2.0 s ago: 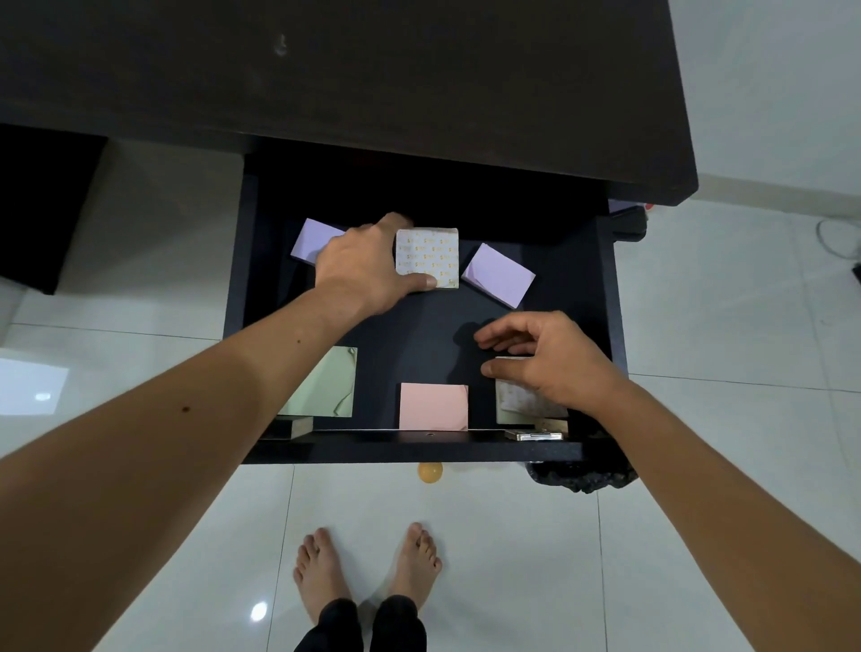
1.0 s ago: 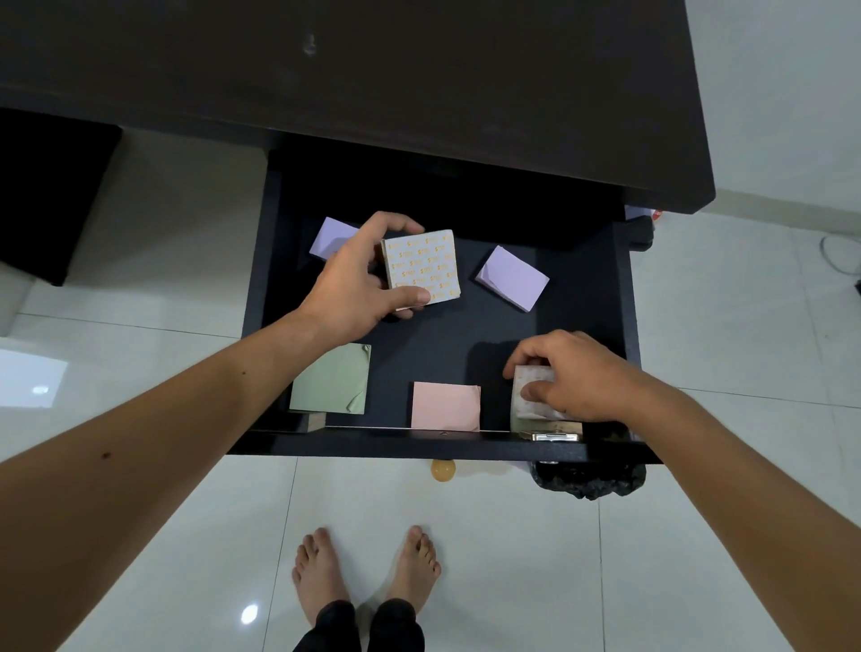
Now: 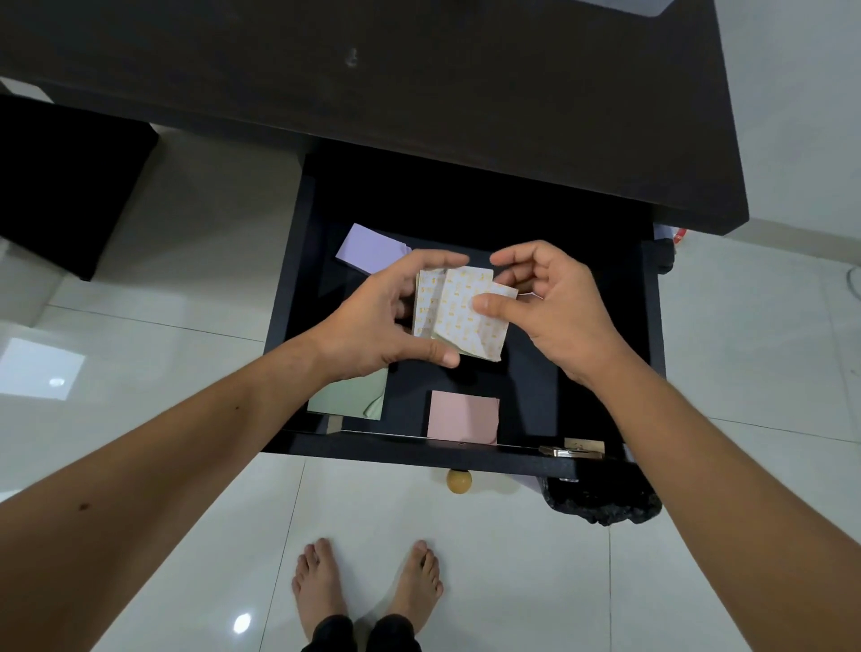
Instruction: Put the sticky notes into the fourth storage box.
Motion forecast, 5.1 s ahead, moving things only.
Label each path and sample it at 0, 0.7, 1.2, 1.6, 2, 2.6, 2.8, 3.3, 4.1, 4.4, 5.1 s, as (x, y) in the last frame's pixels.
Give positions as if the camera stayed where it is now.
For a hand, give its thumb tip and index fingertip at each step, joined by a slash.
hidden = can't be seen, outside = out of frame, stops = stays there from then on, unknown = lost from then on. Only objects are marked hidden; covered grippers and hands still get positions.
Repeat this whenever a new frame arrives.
white patterned sticky note pad: (430, 301) (400, 204) (365, 176) (368, 179) (412, 203) (469, 228) (468, 233) (457, 242) (446, 241) (458, 246) (389, 236)
white patterned sticky note pad: (474, 313) (386, 254) (353, 232) (354, 233) (398, 252) hidden hidden hidden hidden hidden hidden
green sticky note pad: (350, 391) (350, 391) (350, 391) (374, 375) (484, 280) (470, 281) (460, 284) (456, 295) (445, 289) (452, 318) (398, 332)
purple sticky note pad: (537, 289) (537, 289) (537, 289) (537, 289) (537, 289) (537, 289) (537, 289) (535, 287) (535, 268) (479, 289) (385, 283)
left hand: (455, 363)/(461, 268) (385, 272)/(384, 217) (353, 250)/(353, 192) (355, 252)/(355, 194) (396, 268)/(403, 212) (445, 298)/(456, 239) (448, 310)/(456, 245) (439, 314)/(449, 249) (433, 307)/(428, 250) (445, 327)/(449, 241) (374, 340)/(375, 258)
right hand: (475, 306)/(491, 264) (450, 258)/(453, 271) (370, 387)/(371, 349) (386, 369)/(393, 346) (518, 268)/(512, 248) (490, 268)/(493, 246) (481, 269)/(487, 244) (538, 301)/(552, 266) (552, 279)/(550, 248) (496, 285)/(502, 249) (455, 218)/(441, 234)

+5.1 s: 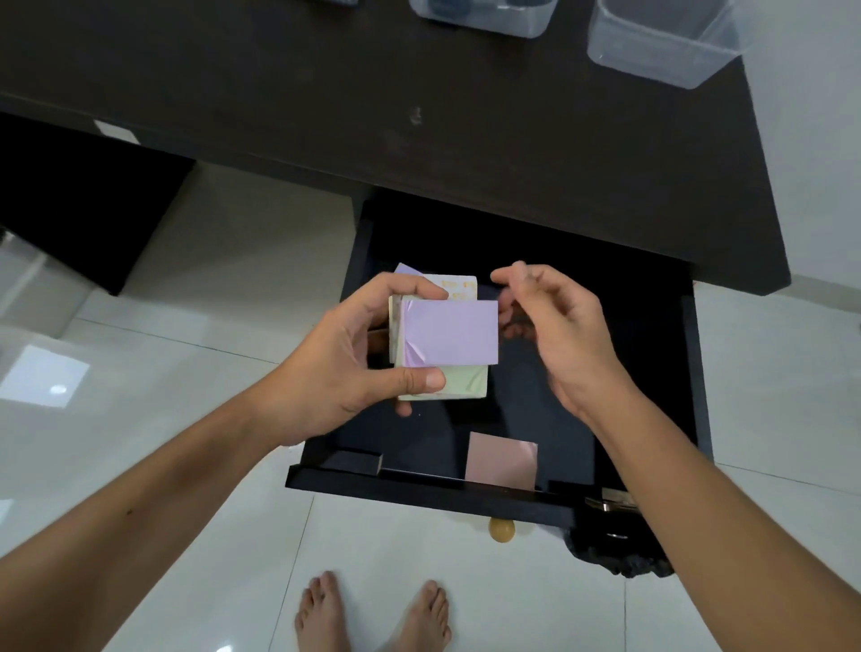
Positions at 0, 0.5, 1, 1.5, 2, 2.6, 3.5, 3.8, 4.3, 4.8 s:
white patterned sticky note pad: (455, 286) (451, 337) (456, 340) (484, 329) (510, 292) (496, 284) (486, 296) (490, 300) (505, 293) (544, 258)
green sticky note pad: (455, 378) (449, 428) (454, 430) (482, 412) (521, 376) (503, 363) (495, 377) (507, 391) (509, 377) (545, 360)
purple sticky note pad: (451, 332) (448, 384) (452, 387) (480, 371) (481, 332) hidden hidden hidden hidden hidden
purple sticky note pad: (408, 272) (408, 272) (456, 301) (570, 285) (540, 335) (505, 327) (505, 346) (492, 357) (474, 333) (542, 276)
pink sticky note pad: (502, 461) (502, 461) (502, 461) (502, 461) (502, 461) (502, 461) (542, 410) (529, 340) (504, 332) (558, 313)
left hand: (435, 386)/(438, 306) (431, 430)/(439, 357) (433, 434)/(445, 359) (462, 412)/(473, 343) (501, 381)/(507, 288) (485, 357)/(482, 300) (487, 373)/(492, 313) (492, 386)/(499, 312) (488, 373)/(492, 303) (544, 321)/(509, 237)
right hand: (511, 270)/(494, 283) (427, 321)/(445, 278) (468, 316)/(477, 288) (581, 301)/(587, 269) (548, 342)/(555, 309) (530, 407)/(522, 389) (565, 410)/(556, 385) (541, 334)/(542, 313) (524, 326)/(541, 275) (594, 309)/(574, 271)

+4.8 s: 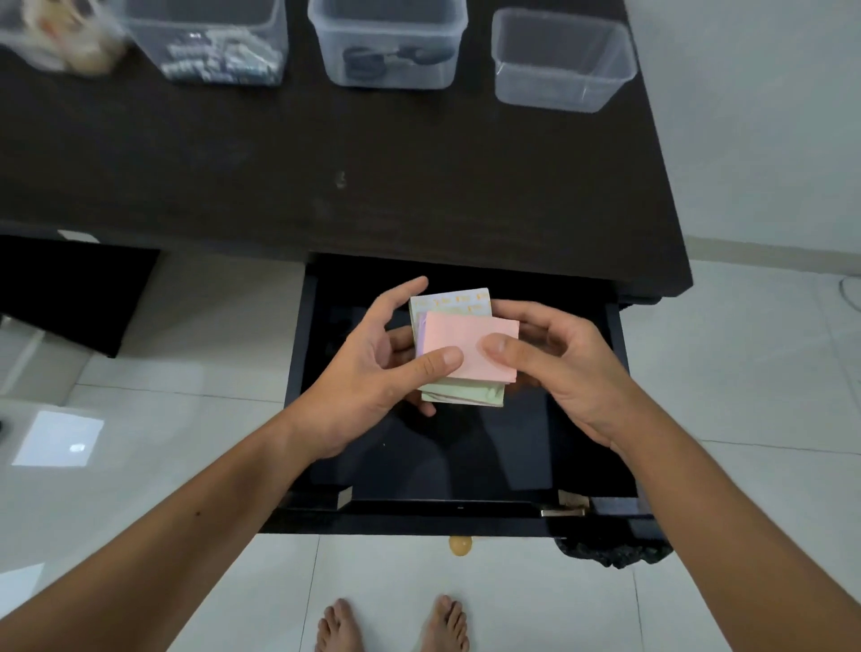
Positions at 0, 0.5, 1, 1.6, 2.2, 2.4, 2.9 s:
white patterned sticky note pad: (452, 301) (561, 115) outside (566, 0) (549, 34) (549, 34) (554, 0)
green sticky note pad: (465, 390) (554, 220) (572, 81) (567, 67) (549, 94) (550, 92) (558, 59)
pink sticky note pad: (471, 347) (565, 170) (582, 35) (566, 35) (549, 66) (549, 63) (556, 29)
left hand: (452, 359)/(426, 282) (550, 167)/(513, 118) (574, 18)/(544, 3) (565, 24)/(550, 10) (549, 58)/(519, 63) (549, 55)/(521, 63) (538, 41)/outside
right hand: (495, 343)/(482, 307) (606, 158)/(588, 143) (614, 20)/(606, 22) (584, 18)/(589, 13) (564, 37)/(571, 43) (562, 36)/(569, 46) (596, 19)/outside

